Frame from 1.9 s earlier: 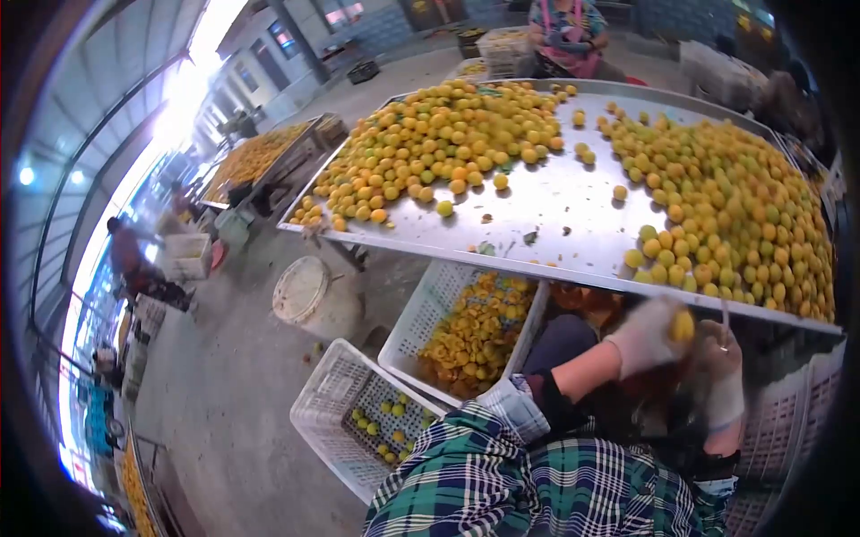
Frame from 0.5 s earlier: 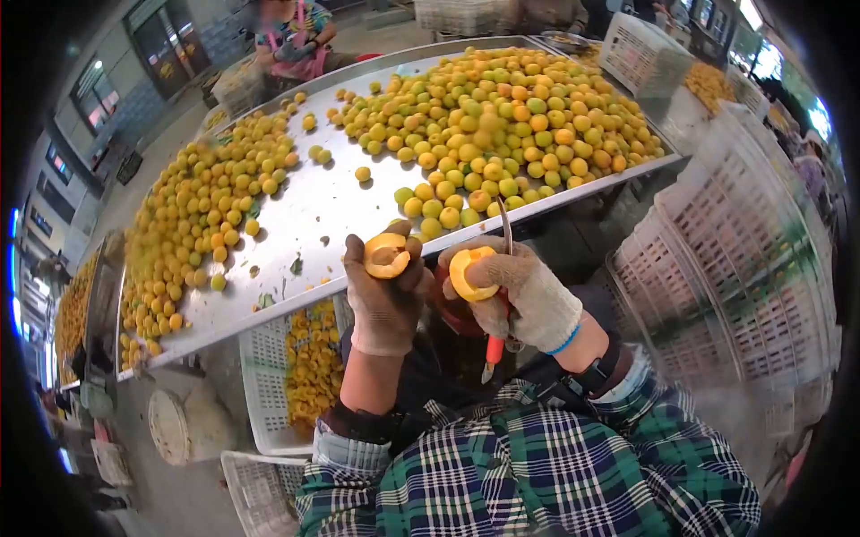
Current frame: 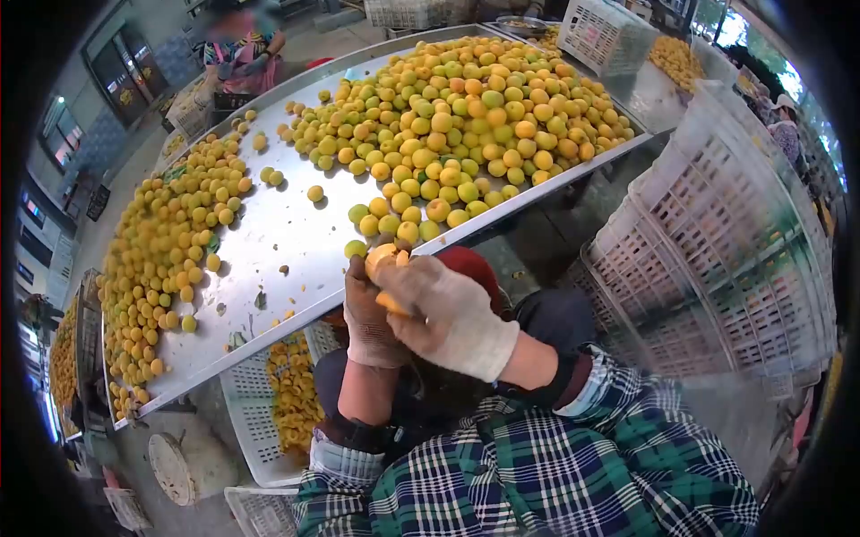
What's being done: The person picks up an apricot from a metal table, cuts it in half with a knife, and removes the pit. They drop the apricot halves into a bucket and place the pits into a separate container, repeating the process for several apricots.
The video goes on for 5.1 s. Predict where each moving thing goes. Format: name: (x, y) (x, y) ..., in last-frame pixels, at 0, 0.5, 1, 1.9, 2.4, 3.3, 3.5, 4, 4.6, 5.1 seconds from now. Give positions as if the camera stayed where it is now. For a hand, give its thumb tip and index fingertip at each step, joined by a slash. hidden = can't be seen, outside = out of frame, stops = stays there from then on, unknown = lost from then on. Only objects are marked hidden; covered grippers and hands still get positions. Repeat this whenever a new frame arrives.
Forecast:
red-handled pitting knife: (481, 256) (497, 192) (457, 160) (480, 180) (465, 185) (466, 199) (454, 201) (424, 208) (438, 196) (461, 203)
apricot half with pit: (383, 259) (414, 238) (430, 238) (445, 254) (451, 267) (432, 242) (426, 239) (413, 231) (308, 261) (261, 389)
hollow apricot half: (394, 302) (415, 276) (423, 265) (437, 279) (442, 286) (433, 273) (431, 270) (425, 262) (329, 288) (281, 408)
left hand: (353, 256)/(391, 237) (389, 213)/(424, 217) (414, 212)/(440, 231) (432, 220)/(451, 237) (449, 246)/(454, 251) (409, 221)/(429, 229) (399, 220)/(399, 217) (389, 219)/(398, 212) (274, 255)/(296, 249) (248, 385)/(249, 385)
right hand: (397, 313)/(382, 270) (494, 154)/(474, 153) (450, 143)/(432, 140) (473, 169)/(447, 173) (454, 190)/(447, 190) (474, 160)/(457, 173) (428, 220)/(424, 216) (414, 221)/(410, 216) (428, 195)/(422, 202) (448, 189)/(448, 186)

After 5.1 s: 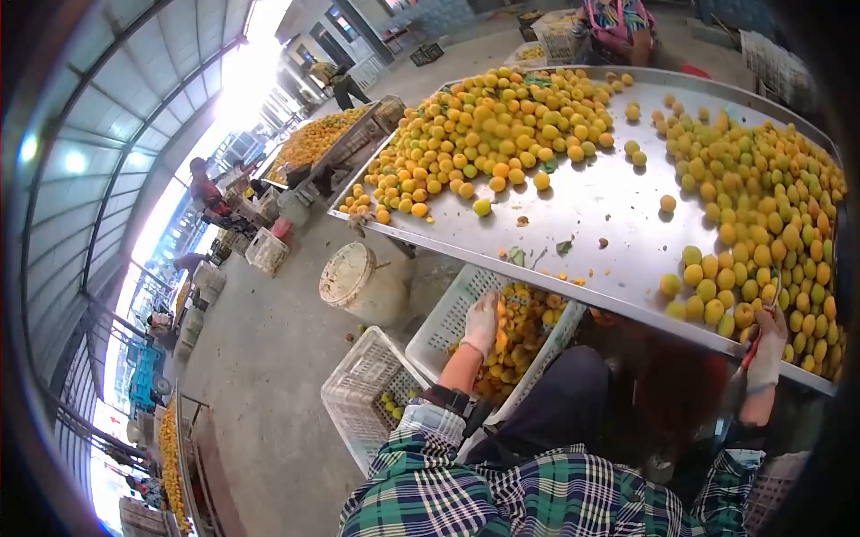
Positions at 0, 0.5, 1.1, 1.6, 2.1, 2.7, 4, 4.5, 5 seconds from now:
red-handled pitting knife: (762, 329) (764, 320) (760, 316) (751, 318) (739, 317) hidden hidden hidden hidden
left hand: (497, 297)/(494, 296) (486, 366)/(478, 374) (501, 379)/(488, 382) (490, 322)/(480, 319) (466, 366)/(461, 362) (434, 400)/(427, 404) (279, 293)/(267, 300) (366, 313)/(370, 312) (415, 351)/(407, 345)
right hand: (765, 308)/(765, 305) (771, 306)/(767, 310) (757, 318)/(759, 310) (749, 319)/(751, 309) (741, 318)/(745, 301) (730, 320)/(737, 312) stops

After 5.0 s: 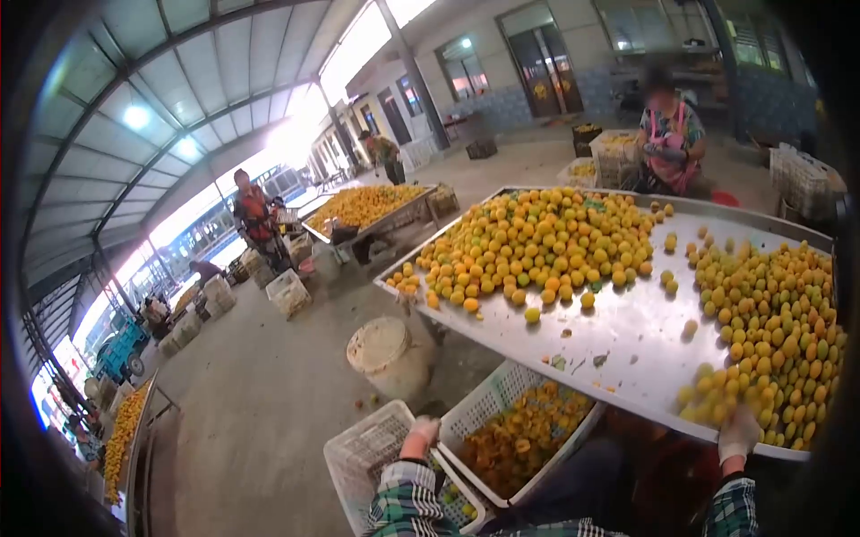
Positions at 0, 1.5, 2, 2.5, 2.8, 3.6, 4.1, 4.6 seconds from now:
left hand: (440, 431)/(432, 425) (451, 474)/(453, 477) (453, 481)/(453, 482) (453, 484)/(454, 480) (455, 473)/(457, 476) stops

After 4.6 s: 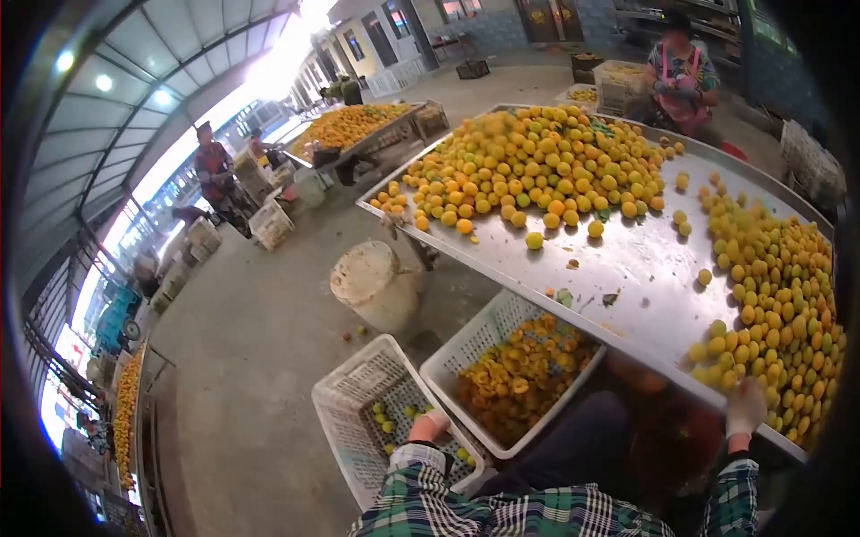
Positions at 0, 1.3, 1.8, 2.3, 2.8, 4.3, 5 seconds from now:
red-handled pitting knife: hidden hidden (807, 382) (761, 380) (753, 377) (739, 376) (737, 379)
yellow-orange apricot with pit: (716, 345) (716, 345) (716, 345) (723, 347) (726, 346) (724, 366) (725, 375)
left hand: (449, 421)/(452, 426) (642, 231)/(635, 234) (709, 347)/(703, 329) (725, 362)/(722, 346) (728, 358)/(730, 334) (737, 336)/(735, 363) (741, 352)/(734, 369)

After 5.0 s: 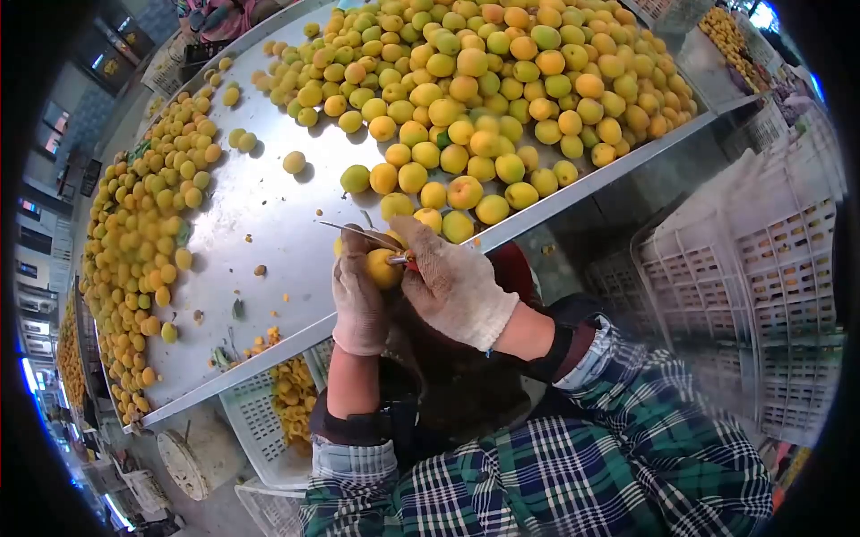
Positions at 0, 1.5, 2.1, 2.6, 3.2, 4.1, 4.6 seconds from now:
red-handled pitting knife: (403, 258) (394, 275) (410, 232) hidden hidden (447, 221) (421, 260)
yellow-orange apricot with pit: (384, 268) (350, 267) (333, 253) (335, 248) (346, 247) (393, 266) (410, 262)
left hand: (360, 236)/(387, 247) (287, 243)/(361, 245) (361, 254)/(333, 217) (347, 245)/(331, 229) (359, 241)/(345, 221) (430, 278)/(404, 259) (434, 275)/(420, 238)
right hand: (413, 273)/(399, 221) (391, 294)/(406, 230) (397, 249)/(393, 227) (398, 264)/(395, 224) (400, 264)/(398, 227) (447, 241)/(439, 220) (413, 278)/(412, 258)

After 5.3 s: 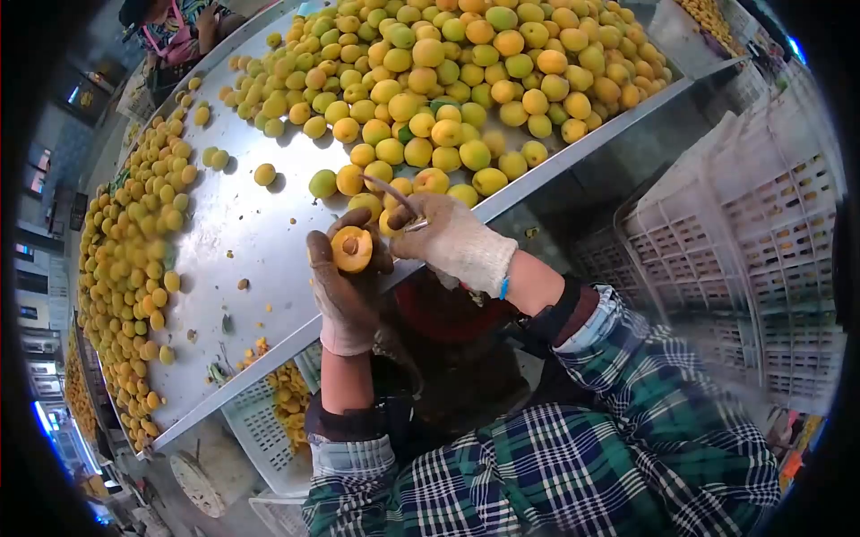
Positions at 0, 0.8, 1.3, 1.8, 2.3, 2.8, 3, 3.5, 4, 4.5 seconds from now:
red-handled pitting knife: (414, 217) (519, 160) (513, 157) (500, 166) (496, 171) (484, 188) (475, 196) (484, 185) (490, 185) (393, 294)
yellow-orange apricot with pit: (352, 248) (426, 264) (444, 270) (443, 278) (447, 282) (441, 294) (436, 297) (429, 281) (418, 275) (369, 256)
hollow apricot half: (392, 220) (406, 173) stops
left hand: (315, 231)/(364, 214) (444, 265)/(422, 242) (424, 243)/(442, 246) (429, 253)/(435, 248) (467, 263)/(440, 255) (436, 250)/(461, 273) (433, 251)/(455, 277) (409, 230)/(445, 261) (392, 232)/(439, 253) (328, 230)/(383, 232)
right hand: (391, 242)/(398, 228) (505, 121)/(486, 134) (501, 120)/(477, 147) (490, 122)/(484, 167) (484, 127)/(471, 167) (477, 137)/(468, 176) (485, 125)/(475, 176) (490, 134)/(469, 172) (509, 128)/(497, 157) (388, 286)/(382, 260)

